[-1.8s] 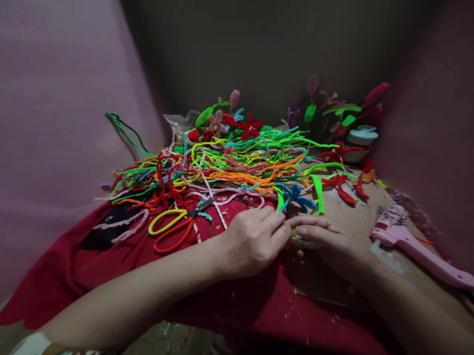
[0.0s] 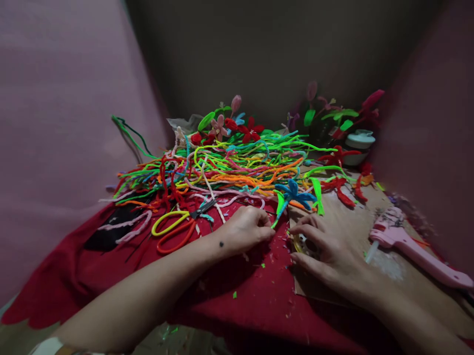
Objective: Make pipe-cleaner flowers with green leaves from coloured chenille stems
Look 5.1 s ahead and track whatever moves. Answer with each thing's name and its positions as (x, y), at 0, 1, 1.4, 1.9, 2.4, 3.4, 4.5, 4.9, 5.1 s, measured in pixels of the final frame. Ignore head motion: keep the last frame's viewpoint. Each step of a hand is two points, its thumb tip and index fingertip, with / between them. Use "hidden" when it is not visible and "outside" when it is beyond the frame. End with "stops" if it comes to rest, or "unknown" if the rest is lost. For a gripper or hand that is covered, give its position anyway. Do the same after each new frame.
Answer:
blue pipe-cleaner flower with green leaf: (290, 198) (308, 180) (306, 183) (306, 183) (300, 181) (319, 176) (275, 197) (276, 195) (279, 194)
left hand: (277, 232)/(273, 238) (281, 224)/(274, 231) (287, 224)/(276, 235) (287, 231)/(280, 237) (283, 235)/(285, 240) (276, 241)/(281, 243) (289, 222)/(291, 216) (284, 218)/(295, 210) (288, 223)/(297, 211)
right hand: (294, 250)/(287, 238) (291, 203)/(294, 209) (290, 207)/(297, 214) (286, 210)/(291, 216) (283, 217)/(291, 221) (291, 209)/(298, 215) (270, 232)/(270, 231) (270, 234)/(269, 231) (272, 229)/(271, 229)

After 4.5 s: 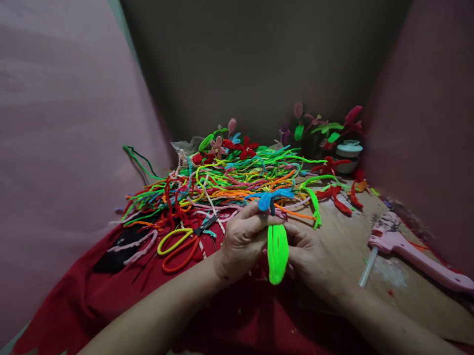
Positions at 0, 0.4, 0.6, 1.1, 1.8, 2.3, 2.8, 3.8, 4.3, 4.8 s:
blue pipe-cleaner flower with green leaf: (271, 210) (272, 208) (275, 207) (275, 200) (273, 179) (274, 178) (272, 179) (357, 137) (336, 150) (321, 161)
left hand: (284, 233)/(285, 227) (280, 230)/(288, 221) (283, 234)/(290, 222) (281, 222)/(273, 234) (288, 217)/(284, 220) (291, 216)/(289, 220) (287, 218)/(279, 225) (292, 235)/(291, 244) (292, 237)/(292, 245) (291, 239)/(292, 246)
right hand: (269, 244)/(269, 243) (269, 246)/(268, 243) (270, 241)/(270, 241) (272, 235)/(273, 247) (278, 226)/(276, 241) (277, 225)/(279, 241) (275, 226)/(274, 235) (331, 167)/(329, 168) unknown

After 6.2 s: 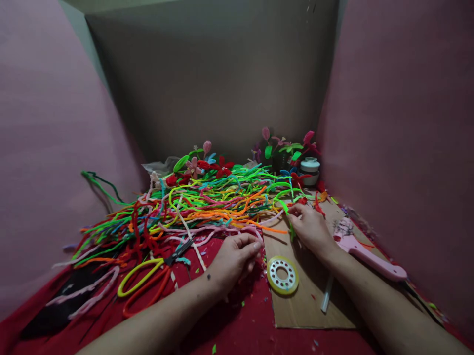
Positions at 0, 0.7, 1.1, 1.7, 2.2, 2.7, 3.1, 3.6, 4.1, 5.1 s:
left hand: (263, 241)/(263, 250) (262, 243)/(266, 253) (261, 248)/(265, 257) (262, 241)/(258, 254) (260, 240)/(263, 243) (262, 239)/(261, 248) (263, 240)/(261, 249) (251, 225)/(252, 229) (180, 195)/(180, 195) (213, 235)/(216, 239)
right hand: (291, 214)/(288, 215) (268, 245)/(262, 245) (268, 247)/(262, 249) (270, 243)/(263, 247) (276, 245)/(262, 240) (271, 248)/(259, 242) (278, 233)/(269, 233) (289, 222)/(288, 235) (278, 241)/(292, 259) (272, 248)/(284, 263)

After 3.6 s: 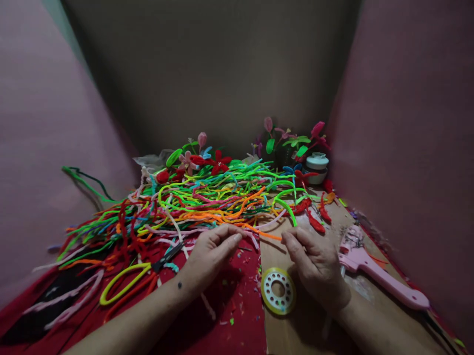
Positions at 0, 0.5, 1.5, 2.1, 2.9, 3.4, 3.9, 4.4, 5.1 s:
red pipe-cleaner petal: (316, 225) (316, 225) (316, 225) (319, 217) (321, 207) (271, 250) (273, 247) (271, 253) (261, 239)
pink hot glue gun: (361, 260) (361, 260) (361, 260) (361, 260) (361, 260) (361, 260) (361, 260) (361, 260) (356, 252)
left hand: (245, 235)/(247, 238) (161, 199)/(163, 199) (203, 242)/(207, 246) (267, 278)/(269, 287) (273, 279)/(276, 287) (271, 269)/(267, 283) (277, 264)/(278, 273) (275, 267)/(272, 280) (269, 249)/(271, 261)
right hand: (289, 236)/(288, 250) (275, 259)/(290, 283) (267, 265)/(281, 284) (313, 215)/(314, 213) (333, 212)/(328, 211) (286, 279)/(270, 262) (273, 248)/(267, 249) (272, 257)/(265, 253) (372, 271)/(366, 241)

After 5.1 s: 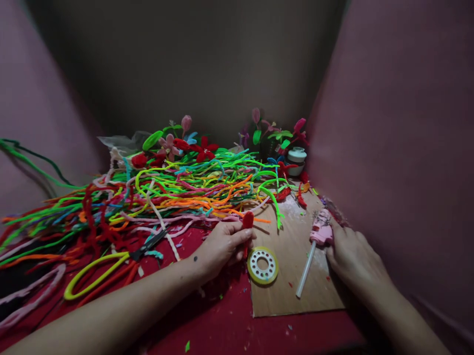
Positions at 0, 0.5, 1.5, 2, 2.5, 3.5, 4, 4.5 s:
red pipe-cleaner petal: (248, 222) (246, 223) (225, 200) (231, 204) stops
pink hot glue gun: (324, 231) (365, 213) (286, 210) (282, 212) (282, 212) (283, 213) (280, 216) (284, 217)
left hand: (256, 230)/(257, 241) (255, 230)/(257, 237) (232, 206)/(230, 217) (238, 211)/(232, 224) (238, 211)/(232, 224) (238, 211)/(231, 224) (236, 209)/(231, 221) (236, 209)/(232, 221)
right hand: (335, 244)/(331, 221) (357, 231)/(350, 228) (281, 215)/(275, 215) (274, 219)/(273, 222) (274, 220)/(273, 226) (272, 222)/(273, 226) (269, 222)/(273, 231) (275, 225)/(275, 225)

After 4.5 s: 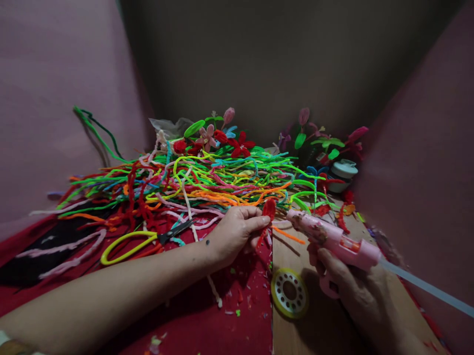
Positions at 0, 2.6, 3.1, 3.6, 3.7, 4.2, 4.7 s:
right hand: (319, 251)/(316, 249) (318, 267)/(307, 247) (320, 258)/(313, 232) (318, 259)/(311, 232) (317, 257)/(310, 232) (312, 259)/(306, 232) (308, 255)/(300, 226)

